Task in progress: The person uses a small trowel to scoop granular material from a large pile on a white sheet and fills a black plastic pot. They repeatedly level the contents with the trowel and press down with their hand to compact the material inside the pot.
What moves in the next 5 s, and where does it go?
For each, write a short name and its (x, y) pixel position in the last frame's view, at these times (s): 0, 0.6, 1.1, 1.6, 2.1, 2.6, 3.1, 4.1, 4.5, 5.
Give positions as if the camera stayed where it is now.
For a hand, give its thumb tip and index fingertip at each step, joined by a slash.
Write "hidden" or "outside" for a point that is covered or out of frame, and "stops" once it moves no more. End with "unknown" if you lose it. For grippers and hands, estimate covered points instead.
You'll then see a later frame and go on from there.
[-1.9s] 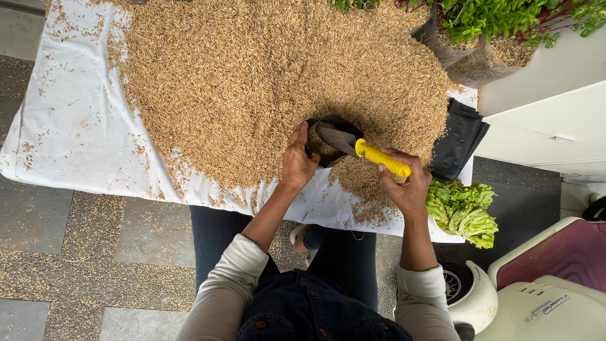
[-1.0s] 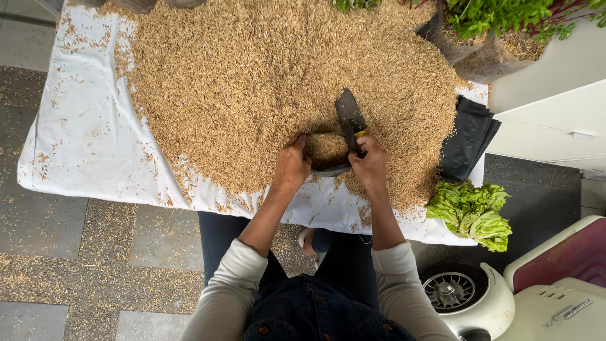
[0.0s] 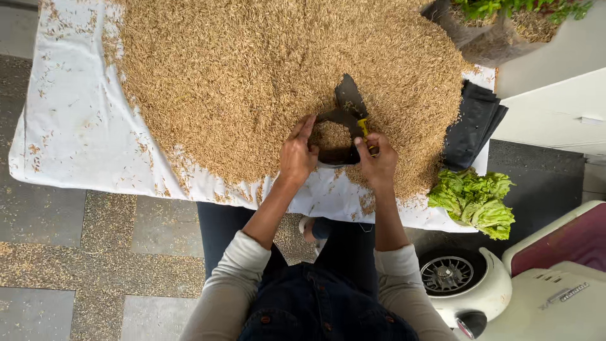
yellow-handled trowel: (360, 117) (359, 119) (379, 120) (346, 195) (336, 174) (329, 177) (359, 175) (367, 133) (395, 125) (379, 153)
left hand: (311, 151)/(314, 116) (312, 144)/(314, 119) (321, 153)/(316, 150) (322, 136)/(320, 133) (307, 163)/(295, 135) (307, 169)/(299, 137) (317, 157)/(319, 139) (319, 146)/(323, 142) (372, 166)/(375, 139) (307, 140)/(306, 131)
right hand: (362, 140)/(369, 138) (362, 145)/(368, 138) (387, 144)/(378, 142) (353, 217)/(354, 199) (341, 194)/(343, 177) (336, 198)/(335, 181) (365, 201)/(373, 183) (389, 151)/(392, 156) (428, 145)/(429, 150) (408, 161)/(429, 160)

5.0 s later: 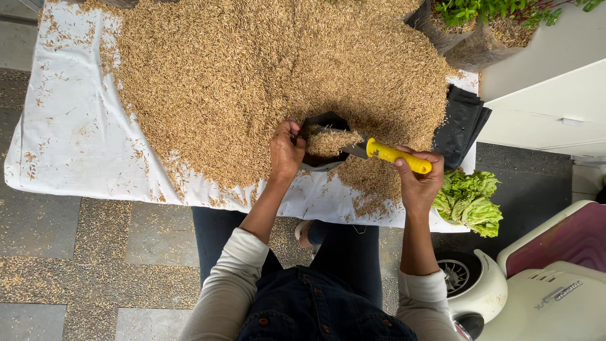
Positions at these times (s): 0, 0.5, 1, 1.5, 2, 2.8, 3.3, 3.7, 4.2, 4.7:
yellow-handled trowel: (367, 149) (363, 139) (357, 124) (372, 141) (368, 143) (350, 121) (389, 130) (354, 147) (390, 134) (351, 118)
left hand: (299, 139)/(298, 130) (300, 149)/(304, 131) (300, 146)/(301, 125) (305, 145)/(302, 124) (303, 147)/(302, 124) (277, 147)/(294, 156) (311, 143)/(295, 147) (313, 149)/(295, 149) (290, 134)/(286, 141) (309, 134)/(297, 127)
right hand: (395, 155)/(415, 154) (392, 147)/(398, 153) (389, 136)/(391, 143) (414, 144)/(428, 148) (394, 151)/(410, 154) (375, 132)/(377, 139) (432, 142)/(438, 146) (379, 158)/(395, 158) (432, 152)/(441, 158) (373, 130)/(376, 136)

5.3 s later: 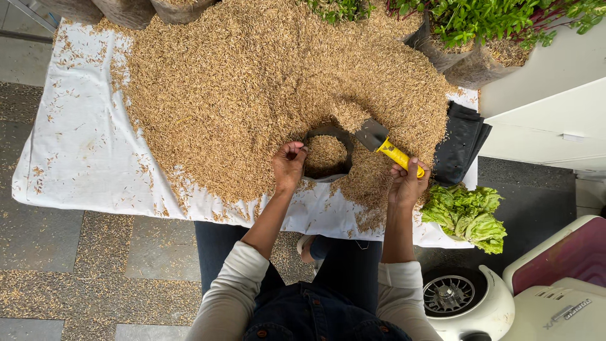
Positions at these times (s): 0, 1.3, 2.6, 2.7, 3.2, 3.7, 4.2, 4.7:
yellow-handled trowel: (381, 142) (352, 135) (356, 170) (358, 173) (372, 169) (373, 186) (339, 192) (333, 189)
left hand: (306, 148)/(303, 145) (303, 148)/(301, 143) (305, 151)/(304, 144) (305, 151)/(303, 144) (302, 156)/(302, 146) (309, 180)/(296, 150) (305, 161)/(296, 148) (300, 158)/(294, 152)
right hand: (416, 158)/(417, 162) (377, 149)/(378, 155) (376, 181)/(389, 182) (378, 183)/(392, 185) (404, 182)/(418, 185) (369, 223)/(379, 206) (340, 210)/(349, 191) (338, 207)/(338, 188)

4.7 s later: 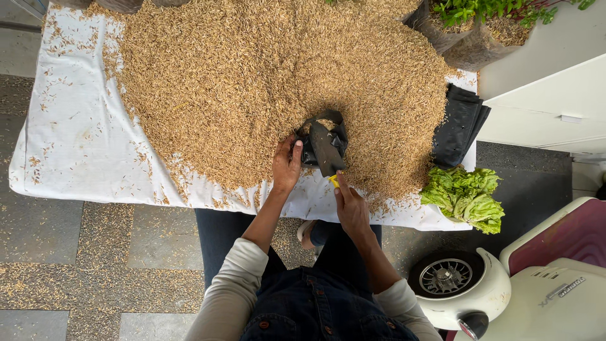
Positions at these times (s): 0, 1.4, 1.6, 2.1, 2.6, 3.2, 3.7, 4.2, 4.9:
yellow-handled trowel: (332, 172) (330, 170) (334, 170) (370, 157) (356, 134) (377, 125) (366, 145) (370, 145) (346, 118)
left hand: (299, 142)/(293, 137) (306, 161)/(295, 150) (302, 162)/(291, 147) (318, 171)/(316, 167) (342, 121)/(343, 120) (299, 139)/(297, 127) stops
right hand: (337, 191)/(337, 172) (333, 189)/(335, 172) (340, 189)/(339, 173) (378, 174)/(382, 165) (371, 152)/(376, 152) (410, 143)/(410, 144) (396, 160)/(411, 154) (399, 159)/(414, 157) (368, 132)/(370, 137)

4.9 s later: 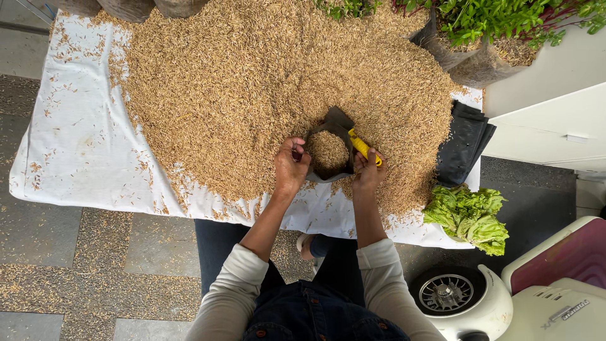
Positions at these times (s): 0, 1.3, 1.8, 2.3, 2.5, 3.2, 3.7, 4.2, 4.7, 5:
yellow-handled trowel: (351, 133) (389, 150) (356, 131) (389, 162) (376, 168) (355, 142) (363, 134) (376, 169) (374, 168) (405, 157)
right hand: (373, 147)/(375, 152) (413, 170)/(421, 173) (380, 149)/(382, 153) (427, 183)/(437, 183) (405, 193)/(419, 193) (379, 158)/(382, 162) (392, 152)/(394, 155) (404, 187)/(415, 189) (397, 182)/(406, 184) (435, 181)/(443, 185)

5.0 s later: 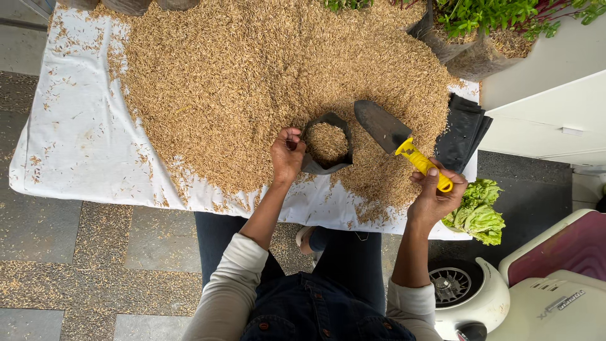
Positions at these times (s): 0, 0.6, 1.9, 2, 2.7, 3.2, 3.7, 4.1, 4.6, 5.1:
yellow-handled trowel: (402, 145) (351, 123) (348, 117) (350, 118) (376, 149) (373, 153) (356, 138) (350, 125) (379, 153) (363, 163)
right hand: (432, 168)/(439, 172) (377, 136)/(379, 140) (369, 133)/(373, 137) (371, 134)/(375, 138) (406, 171)/(417, 170) (397, 171)/(408, 171) (384, 149)/(388, 151) (375, 137)/(378, 141) (413, 172)/(424, 173) (383, 186)/(393, 188)

